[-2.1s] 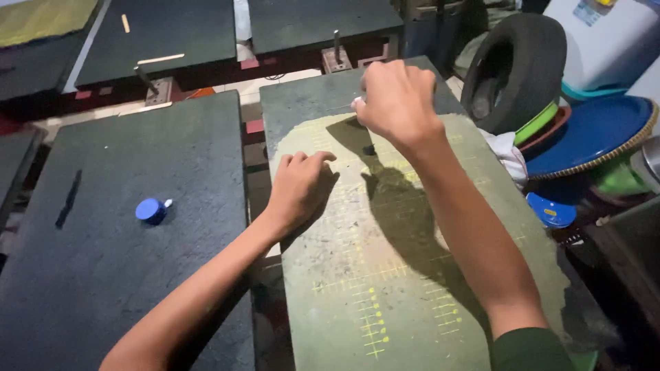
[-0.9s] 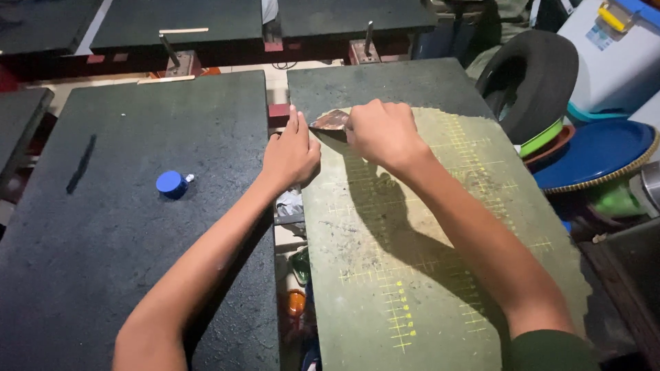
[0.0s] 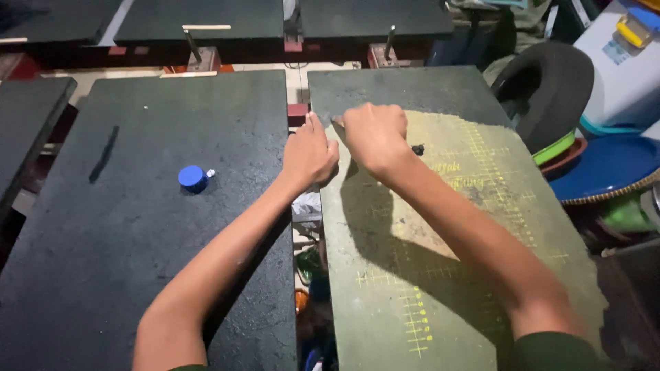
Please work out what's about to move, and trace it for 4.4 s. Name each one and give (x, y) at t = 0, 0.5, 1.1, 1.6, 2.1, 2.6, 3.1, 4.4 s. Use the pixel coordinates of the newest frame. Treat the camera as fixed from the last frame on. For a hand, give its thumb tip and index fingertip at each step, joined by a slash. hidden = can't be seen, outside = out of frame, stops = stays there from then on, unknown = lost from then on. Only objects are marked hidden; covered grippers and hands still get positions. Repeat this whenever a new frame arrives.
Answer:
metal scraper with a worn white handle: (341, 123) (345, 128) (490, 96) (447, 119) (429, 112) hidden hidden (454, 123)
left hand: (331, 144)/(312, 116) (331, 144)/(312, 116) (334, 140)/(330, 116) stops
right hand: (356, 130)/(360, 142) (365, 134)/(369, 145) (500, 96)/(492, 87) (468, 106)/(469, 105) (457, 99)/(452, 104) unknown

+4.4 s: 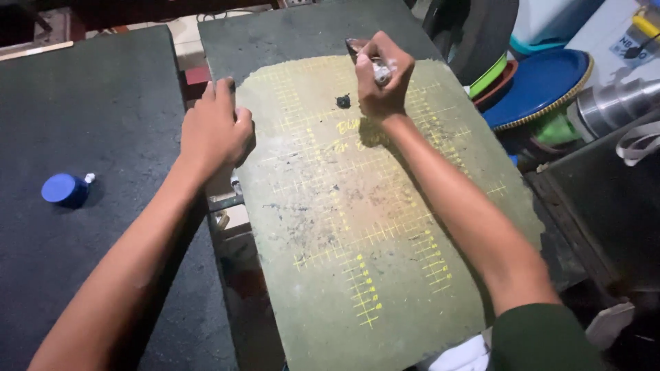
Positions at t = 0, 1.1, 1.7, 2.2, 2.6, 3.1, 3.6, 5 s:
metal scraper with a worn white handle: (372, 62) (383, 34) (410, 20) (402, 43) (468, 12) (465, 29) (440, 41) (484, 46)
left hand: (240, 106)/(232, 82) (239, 109)/(230, 81) (238, 108)/(231, 85) (241, 108)/(233, 80) (241, 107)/(232, 81) (243, 106)/(235, 83) (242, 107)/(233, 84) (268, 98)/(207, 41)
right hand: (366, 47)/(364, 63) (371, 8)/(376, 35) outside/(403, 12) (392, 11)/(397, 44) outside/(468, 0) outside/(454, 35) (442, 10)/(431, 40) (515, 5)/(499, 30)

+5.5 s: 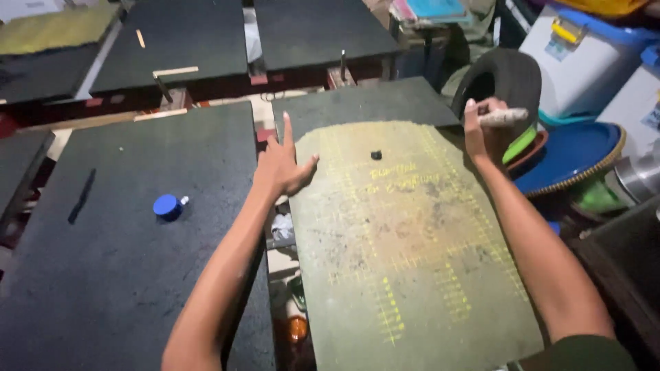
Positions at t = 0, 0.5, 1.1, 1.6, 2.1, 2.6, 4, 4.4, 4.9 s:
metal scraper with a worn white handle: (481, 120) (480, 116) (477, 112) (489, 120) (480, 119) (498, 120) (533, 122) stops
left hand: (319, 155)/(284, 112) (324, 153)/(303, 133) (323, 151)/(307, 132) (321, 154)/(298, 132) (320, 150)/(300, 122) (412, 167)/(405, 162) (438, 128)/(434, 122) (441, 136)/(431, 119) (441, 117)/(434, 115)
right hand: (473, 96)/(477, 109) (469, 101)/(473, 116) (459, 103)/(467, 120) (481, 102)/(478, 123) (464, 107)/(472, 129) (484, 105)/(484, 118) (528, 105)/(498, 112) (520, 100)/(494, 112) (524, 101)/(495, 114)

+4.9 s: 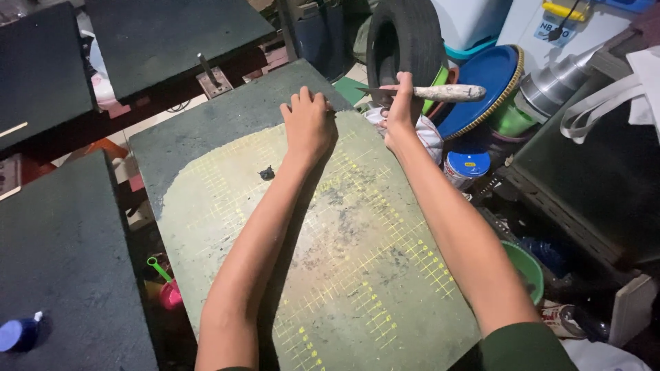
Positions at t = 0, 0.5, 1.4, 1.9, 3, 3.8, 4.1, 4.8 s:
metal scraper with a worn white handle: (418, 92) (405, 91) (409, 88) (411, 89) (407, 89) stops
left hand: (329, 108)/(321, 107) (336, 114)/(331, 112) (338, 121)/(323, 107) (328, 107)/(324, 103) (330, 115)/(319, 110) (328, 110)/(325, 112) (330, 114)/(332, 113) (327, 132)/(314, 107)
right hand: (400, 72)/(380, 91) (387, 74)/(371, 92) (389, 73)/(373, 92) (392, 72)/(374, 91) (386, 72)/(370, 93) stops

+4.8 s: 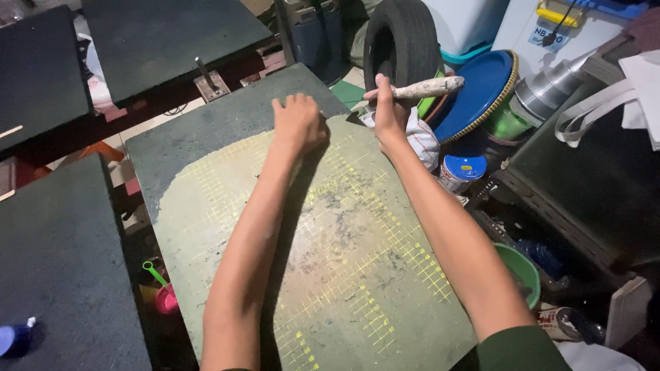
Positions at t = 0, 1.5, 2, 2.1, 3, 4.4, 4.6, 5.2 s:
metal scraper with a worn white handle: (399, 93) (387, 96) (365, 106) (356, 109) (324, 133) (312, 117) (314, 116) (328, 130)
left hand: (323, 135)/(310, 111) (266, 184)/(256, 184) (269, 181)/(265, 179) (270, 183)/(264, 178) (263, 183)/(262, 177) (264, 191)/(262, 192) (262, 192)/(261, 194) (264, 192)/(263, 189)
right hand: (380, 77)/(364, 98) (366, 82)/(355, 102) (341, 95)/(345, 119) (329, 104)/(346, 122) (299, 124)/(323, 132) (286, 115)/(317, 125) (285, 112)/(314, 125) (322, 132)/(313, 126)

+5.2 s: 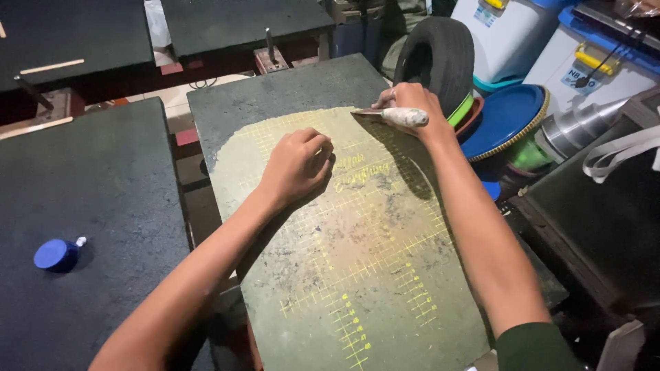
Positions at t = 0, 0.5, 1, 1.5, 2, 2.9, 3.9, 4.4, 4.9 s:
metal scraper with a worn white handle: (390, 114) (382, 109) (370, 110) (367, 107) (378, 97) (379, 109) (394, 100) (388, 102) (388, 94)
left hand: (326, 159)/(325, 155) (326, 157)/(324, 153) (331, 153)/(328, 151) (330, 153)/(329, 148) (330, 152)/(328, 147) (332, 152)/(329, 148) (330, 154)/(332, 146) (328, 154)/(331, 143) (327, 157)/(331, 136)
right hand: (384, 115)/(376, 109) (385, 117)/(381, 113) (381, 110)/(370, 108) (388, 113)/(376, 113) (381, 113)/(381, 106) (394, 116)/(379, 114) (389, 107)/(386, 96) (386, 108)/(388, 98) (392, 115)/(399, 100)

